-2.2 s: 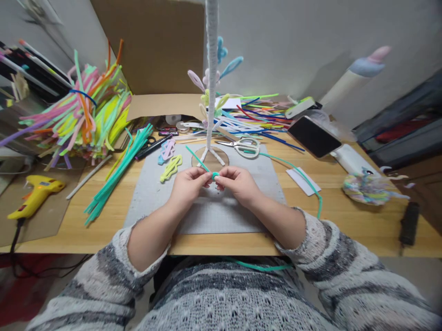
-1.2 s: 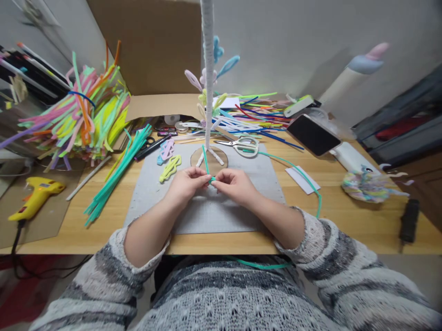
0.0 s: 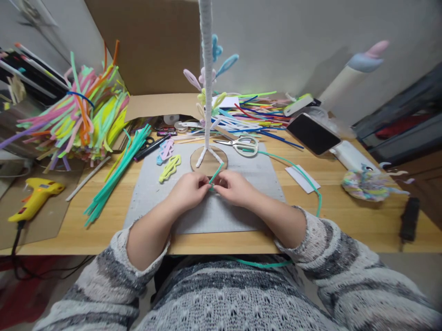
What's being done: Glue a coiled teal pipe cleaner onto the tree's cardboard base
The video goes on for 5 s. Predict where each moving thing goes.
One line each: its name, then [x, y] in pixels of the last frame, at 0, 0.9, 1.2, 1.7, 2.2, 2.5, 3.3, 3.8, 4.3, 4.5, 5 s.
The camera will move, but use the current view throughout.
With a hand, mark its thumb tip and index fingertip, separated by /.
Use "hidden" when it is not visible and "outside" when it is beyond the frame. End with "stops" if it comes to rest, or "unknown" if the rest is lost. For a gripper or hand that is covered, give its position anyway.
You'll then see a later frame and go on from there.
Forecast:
coiled teal pipe cleaner: [213, 181] [212, 184] [213, 182] [211, 180] [212, 177] [212, 177] [212, 175] [213, 173] [216, 169] stops
left hand: [209, 186]/[209, 189] [211, 183]/[210, 186] [213, 179]/[209, 182] [215, 177]/[209, 179] [215, 175]/[208, 177] [216, 175]/[209, 178] [217, 176]/[211, 176] [218, 176]/[212, 177] [218, 177]/[212, 178] [216, 172]/[210, 174] [214, 173]/[211, 172]
right hand: [215, 186]/[213, 186] [215, 183]/[215, 186] [212, 182]/[214, 183] [210, 181]/[214, 180] [209, 180]/[213, 179] [210, 177]/[214, 180] [212, 176]/[215, 178] [212, 176]/[216, 177] [217, 169]/[218, 170] stops

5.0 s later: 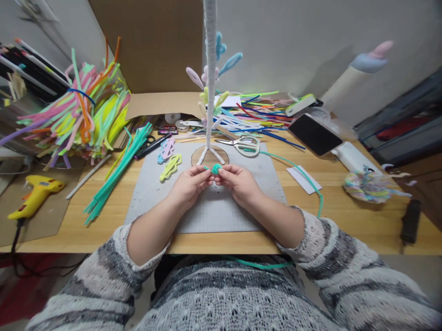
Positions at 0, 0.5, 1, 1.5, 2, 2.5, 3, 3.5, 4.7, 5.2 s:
coiled teal pipe cleaner: [216, 169] [216, 169] [215, 173] [213, 182] [212, 188] [212, 182] [213, 176] [217, 171] [213, 174] [212, 177]
left hand: [215, 172]/[212, 171] [216, 172]/[210, 171] [215, 174]/[212, 172] [213, 185]/[209, 186] [208, 190]/[211, 193] [213, 185]/[208, 187] [215, 181]/[207, 183] [214, 175]/[211, 177] [104, 165]/[93, 156] [60, 196]/[16, 207]
right hand: [218, 170]/[219, 172] [218, 171]/[218, 173] [214, 174]/[217, 177] [215, 184]/[216, 187] [216, 189]/[217, 194] [212, 181]/[213, 183] [210, 180]/[215, 183] [216, 172]/[219, 176] [213, 177]/[216, 179] [212, 180]/[214, 181]

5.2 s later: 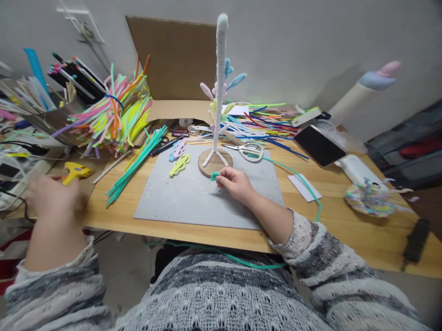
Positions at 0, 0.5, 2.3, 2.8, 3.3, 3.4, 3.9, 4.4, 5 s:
coiled teal pipe cleaner: [215, 176] [214, 177] [214, 192] stops
yellow hot glue gun: [73, 174] [68, 173] [173, 206] [173, 213] [174, 220] [174, 221] [176, 221] stops
left hand: [90, 180]/[60, 184] [83, 184]/[60, 189] [165, 211]/[173, 213] unknown
right hand: [215, 178]/[217, 180] [214, 178]/[217, 180] [216, 192]/[219, 195] stops

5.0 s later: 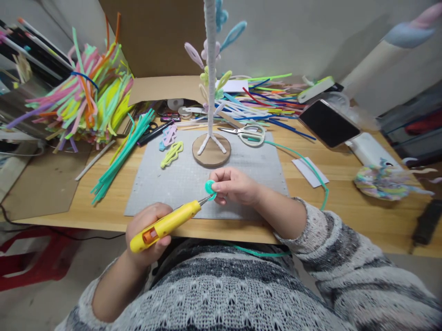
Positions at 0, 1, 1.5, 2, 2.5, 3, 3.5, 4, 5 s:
coiled teal pipe cleaner: [211, 188] [210, 185] [212, 193] [212, 198] [213, 200] [213, 199] [213, 195] [214, 192] [212, 176]
right hand: [211, 188]/[218, 190] [211, 185]/[217, 187] [213, 194]/[217, 195] [214, 199]/[218, 199] [215, 202]/[220, 201] [216, 201]/[220, 201] [214, 196]/[219, 197] [216, 192]/[220, 194] [212, 175]/[218, 180]

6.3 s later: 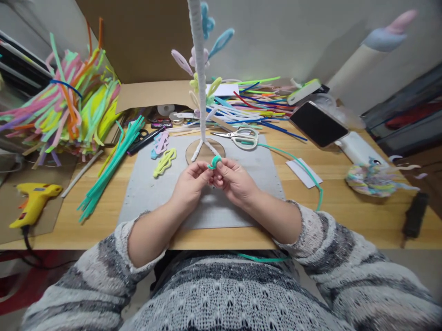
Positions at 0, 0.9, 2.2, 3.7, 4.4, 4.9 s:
coiled teal pipe cleaner: [215, 163] [213, 168] [211, 170] stops
right hand: [217, 162]/[216, 167] [215, 171]/[211, 173] [209, 174]/[210, 177] stops

